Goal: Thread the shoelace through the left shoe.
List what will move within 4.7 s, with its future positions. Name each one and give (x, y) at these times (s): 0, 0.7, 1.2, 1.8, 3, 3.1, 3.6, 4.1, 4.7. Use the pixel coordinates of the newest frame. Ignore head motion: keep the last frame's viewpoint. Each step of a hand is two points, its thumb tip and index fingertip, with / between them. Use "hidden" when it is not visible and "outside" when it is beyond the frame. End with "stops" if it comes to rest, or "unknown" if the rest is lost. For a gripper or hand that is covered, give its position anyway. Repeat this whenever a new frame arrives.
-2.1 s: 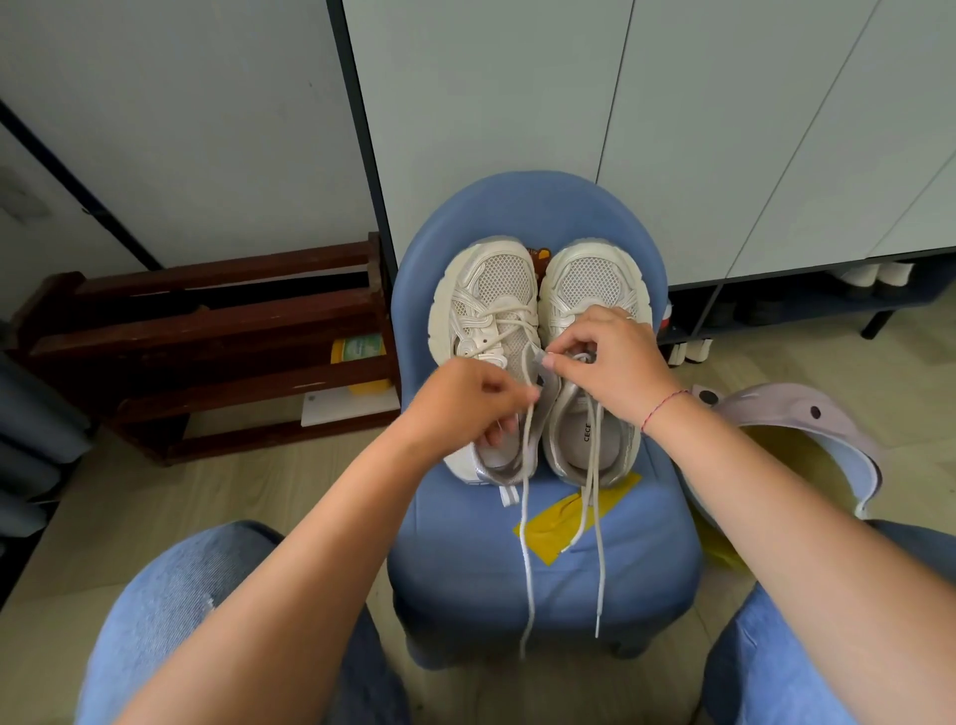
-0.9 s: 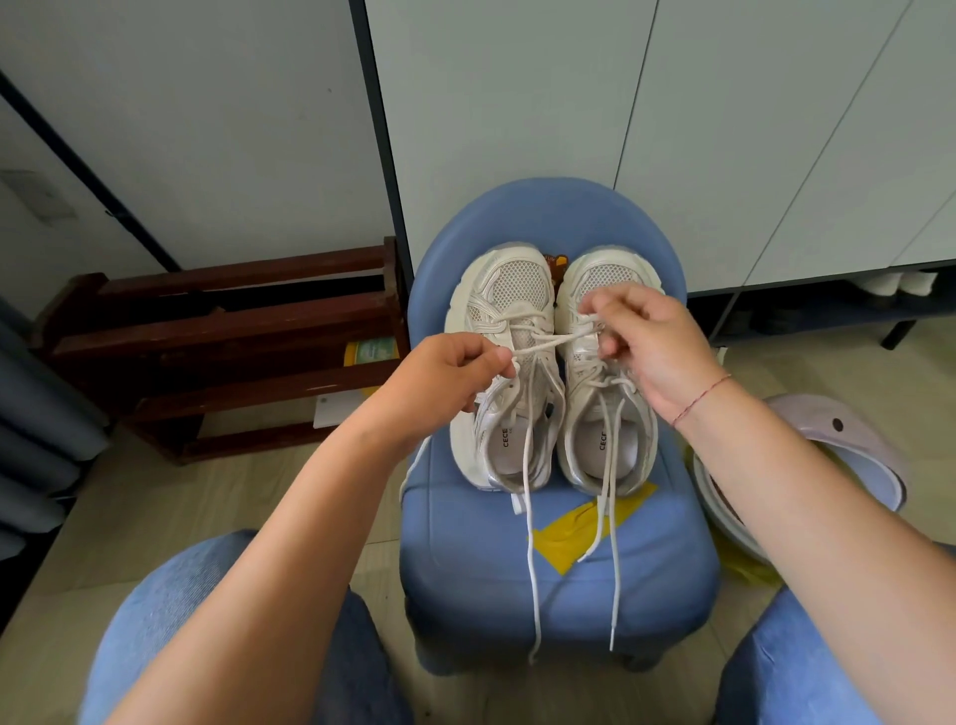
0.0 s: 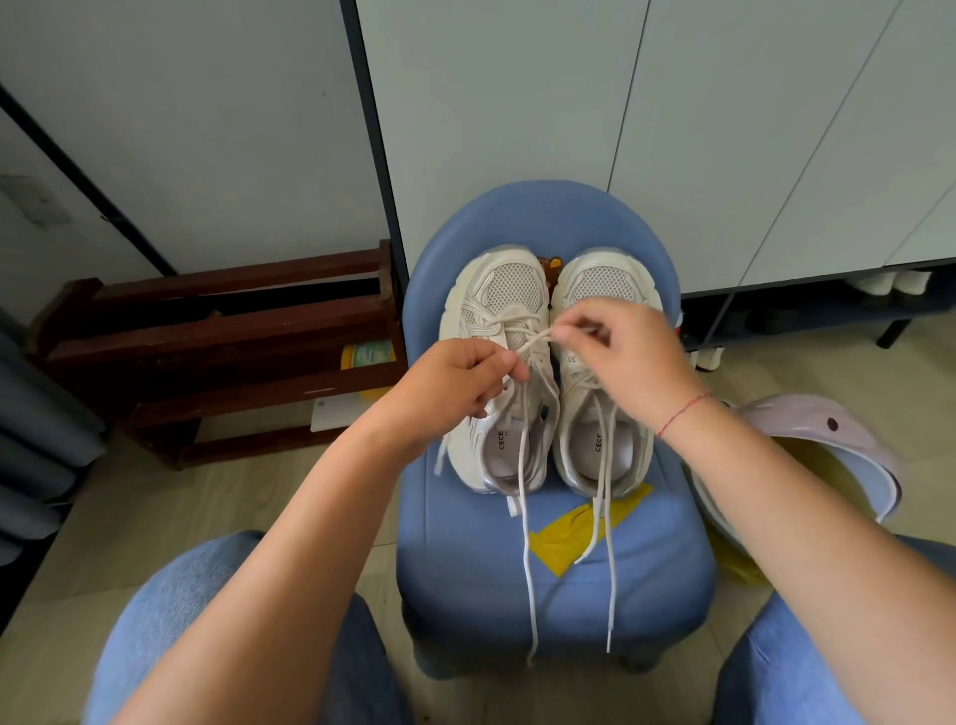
white shoelace: (529, 345) (530, 341) (522, 309) (521, 311) (506, 379) (502, 396) (505, 361) (500, 360) (505, 455)
left hand: (510, 348)/(527, 378) (517, 365)/(529, 381) (482, 341)/(484, 343) (485, 342)/(478, 344) (479, 349)/(484, 346) stops
right hand: (556, 325)/(547, 331) (553, 335)/(544, 317) (505, 368)/(493, 353) (512, 369)/(480, 341) (519, 475)/(512, 486) (516, 505)/(509, 516) (501, 385)/(485, 400) (480, 378)/(490, 401) (503, 604)/(503, 623)

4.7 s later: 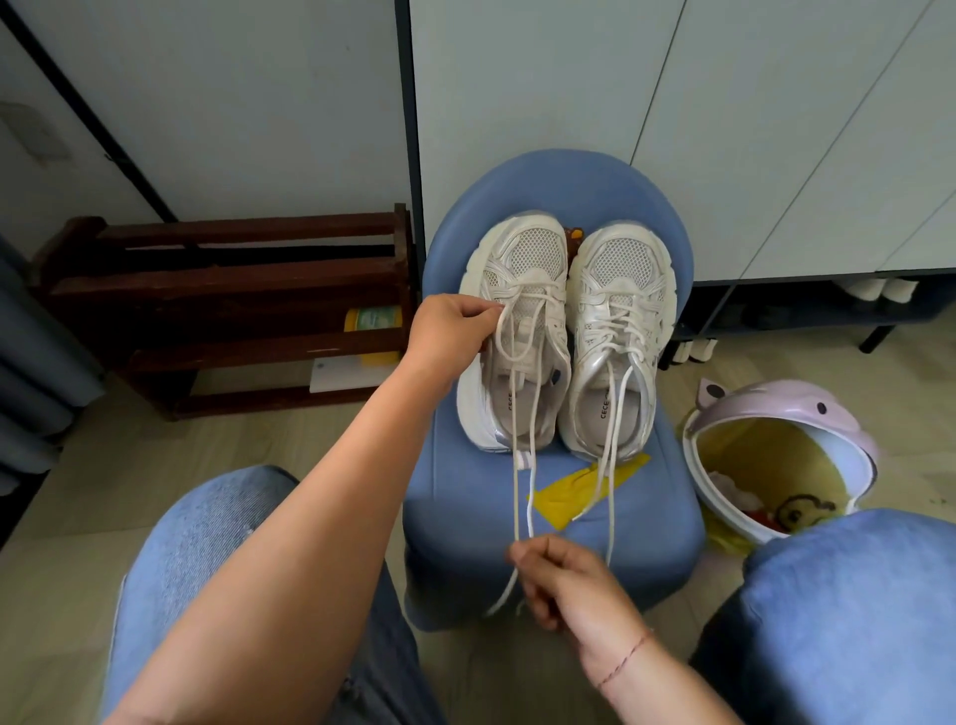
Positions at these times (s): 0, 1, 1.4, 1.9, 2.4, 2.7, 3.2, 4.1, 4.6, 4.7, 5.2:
white shoelace: (520, 411) (516, 425) (503, 415) (504, 411) (551, 401) (592, 335) (569, 313) (564, 307) (566, 309) (564, 309) (558, 307)
left hand: (501, 304)/(506, 309) (500, 307)/(507, 313) (503, 307)/(507, 311) (503, 309)/(509, 310) (534, 287)/(536, 330) (586, 329)/(601, 362) (565, 320)/(575, 347) (558, 298)/(542, 333) (537, 331)/(551, 325) (540, 335)/(552, 325) (549, 331)/(557, 333)
right hand: (510, 548)/(510, 564) (503, 390)/(507, 413) (476, 556)/(498, 584) (475, 585)/(500, 610) (570, 409)/(565, 423) (650, 283)/(647, 286) (655, 286)/(662, 251) (574, 314)/(565, 312) (575, 315)/(570, 317) (573, 312)/(570, 316) (563, 318)/(561, 314)

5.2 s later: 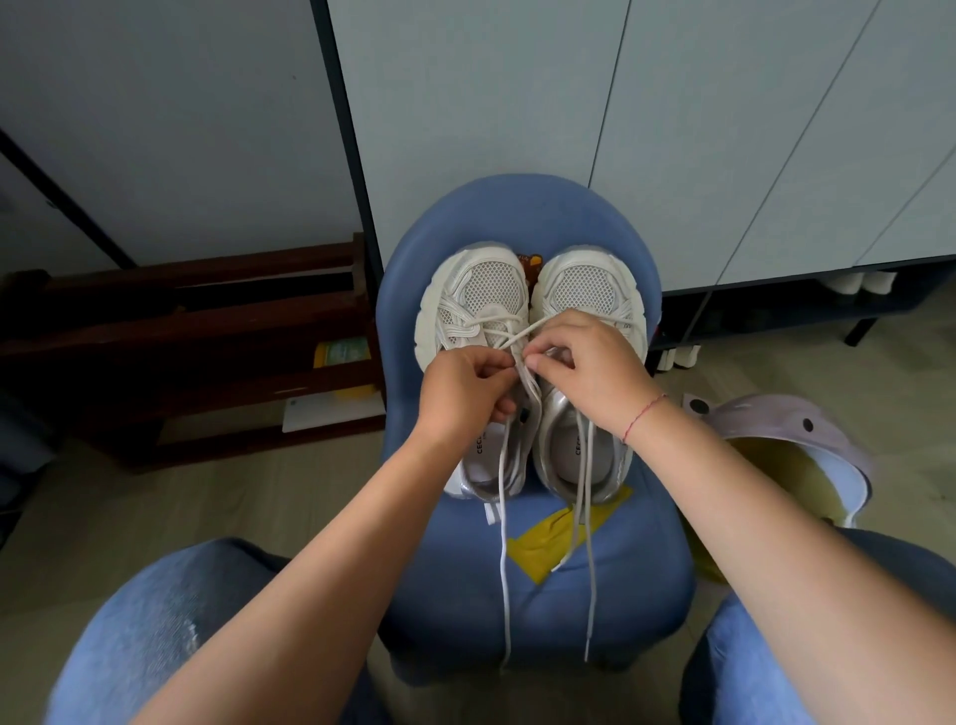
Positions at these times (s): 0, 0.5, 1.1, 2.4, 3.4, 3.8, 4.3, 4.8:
white shoelace: (518, 344) (514, 363) (518, 361) (518, 407) (512, 424) (513, 436) stops
left hand: (511, 369)/(519, 371) (481, 419)/(489, 420) (512, 367)/(514, 357) (520, 369)/(517, 361) (508, 369)/(516, 363) (522, 388)/(523, 401) (518, 417)/(506, 431) (494, 434)/(508, 451)
right hand: (524, 355)/(523, 350) (526, 390)/(540, 382) (527, 383)/(536, 385) (525, 382)/(536, 383) (526, 382)/(536, 378) (525, 383)/(534, 380) (526, 379)/(535, 380) (527, 380)/(542, 384)

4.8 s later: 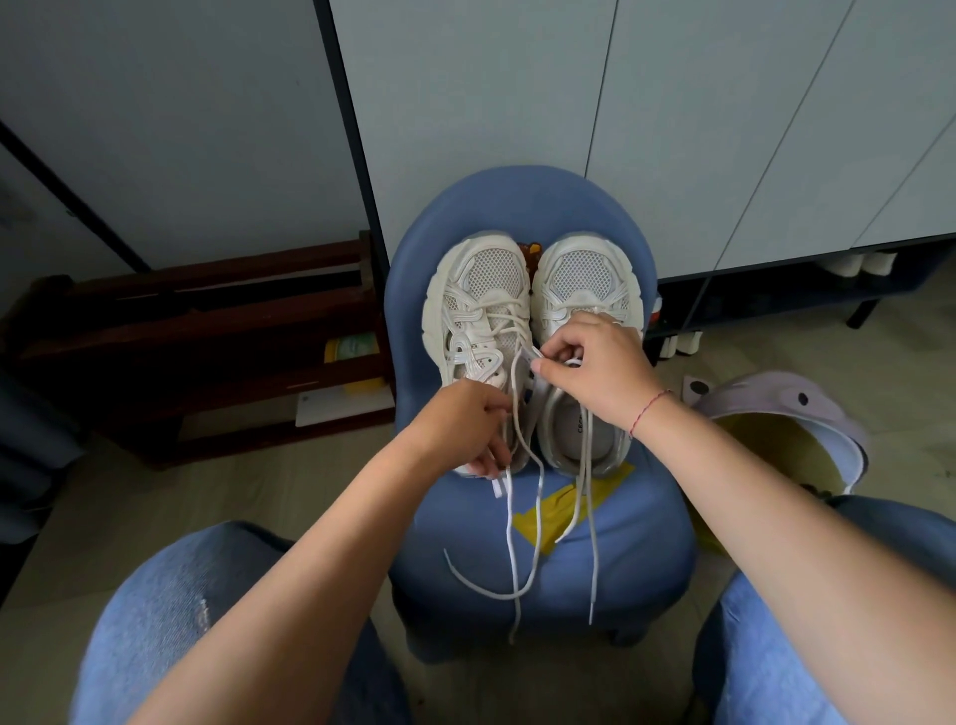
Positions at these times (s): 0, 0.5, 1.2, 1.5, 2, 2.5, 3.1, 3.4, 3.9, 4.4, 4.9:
white shoelace: (517, 419) (514, 430) (528, 447) (492, 408) (514, 323) (511, 319) (505, 324) (504, 313) (491, 300) (488, 303) (487, 315)
left hand: (499, 413)/(513, 428) (517, 425)/(483, 439) (544, 442)/(531, 460) (490, 329)/(497, 358) (472, 310)/(487, 345) (476, 310)/(488, 345) (478, 326)/(501, 353) (439, 304)/(460, 312) (463, 336)/(460, 327) (458, 338)/(456, 328) (503, 345)/(478, 345)
right hand: (529, 360)/(543, 363) (528, 359)/(540, 362) (527, 362)/(538, 363) (526, 363)/(530, 335) (562, 300)/(554, 306) (602, 261)/(588, 301) (542, 297)/(539, 304) (537, 307)/(523, 302) (508, 358)/(483, 344) (502, 363)/(476, 338) (504, 365)/(470, 348)

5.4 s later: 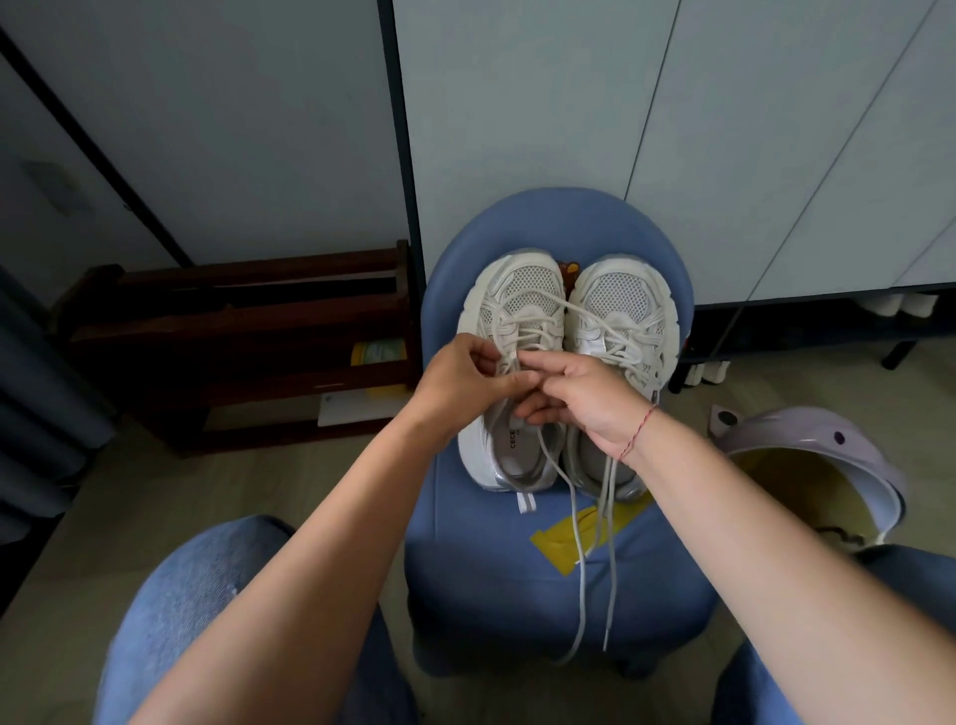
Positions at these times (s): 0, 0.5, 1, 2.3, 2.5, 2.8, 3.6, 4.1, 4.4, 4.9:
white shoelace: (523, 336) (521, 340) (516, 404) (509, 433) (515, 444) (511, 428) (530, 458) (563, 465) (586, 387) (596, 395)
left hand: (538, 374)/(501, 357) (499, 357)/(507, 357) (501, 356)/(506, 360) (501, 356)/(504, 358) (502, 357)/(507, 359) (501, 357)/(507, 357) (510, 357)/(510, 361) (632, 385)/(624, 431) (574, 347)/(531, 391) (633, 389)/(610, 402)
right hand: (538, 386)/(511, 354) (506, 360)/(502, 370) (526, 506)/(525, 520) (506, 560)/(495, 579) (514, 487)/(511, 512) (504, 422)/(501, 452) (514, 557)/(506, 582) (579, 434)/(569, 476) (667, 416)/(640, 446) (613, 397)/(607, 420)

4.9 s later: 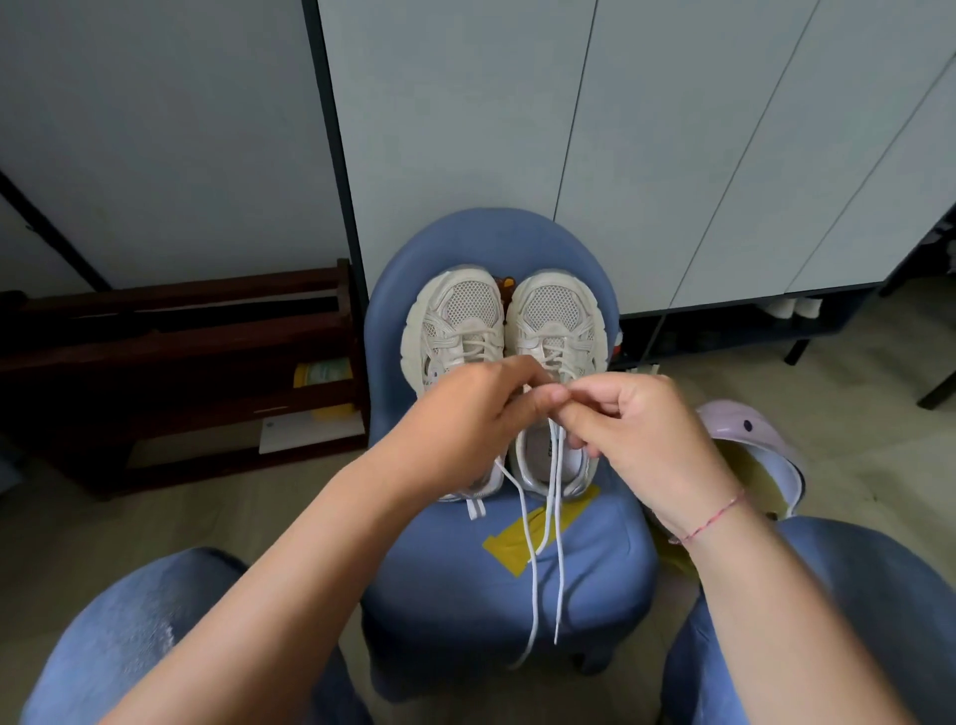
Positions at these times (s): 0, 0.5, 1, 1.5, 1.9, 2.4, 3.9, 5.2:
white shoelace: (530, 396) (519, 381) (478, 369) (473, 358) (464, 356) (447, 372) (461, 362) (488, 364)
left hand: (563, 388)/(545, 403) (519, 365)/(522, 383) (465, 365)/(470, 388) (459, 358)/(456, 379) (446, 360)/(442, 370) (444, 376)/(449, 377) (465, 365)/(466, 365) (464, 367)/(493, 377)
right hand: (546, 397)/(541, 418) (546, 354)/(541, 378) (468, 428)/(468, 420) (479, 380)/(453, 380) (485, 392)/(456, 386) (489, 391)/(462, 387) (488, 392)/(464, 388) (498, 367)/(487, 370)

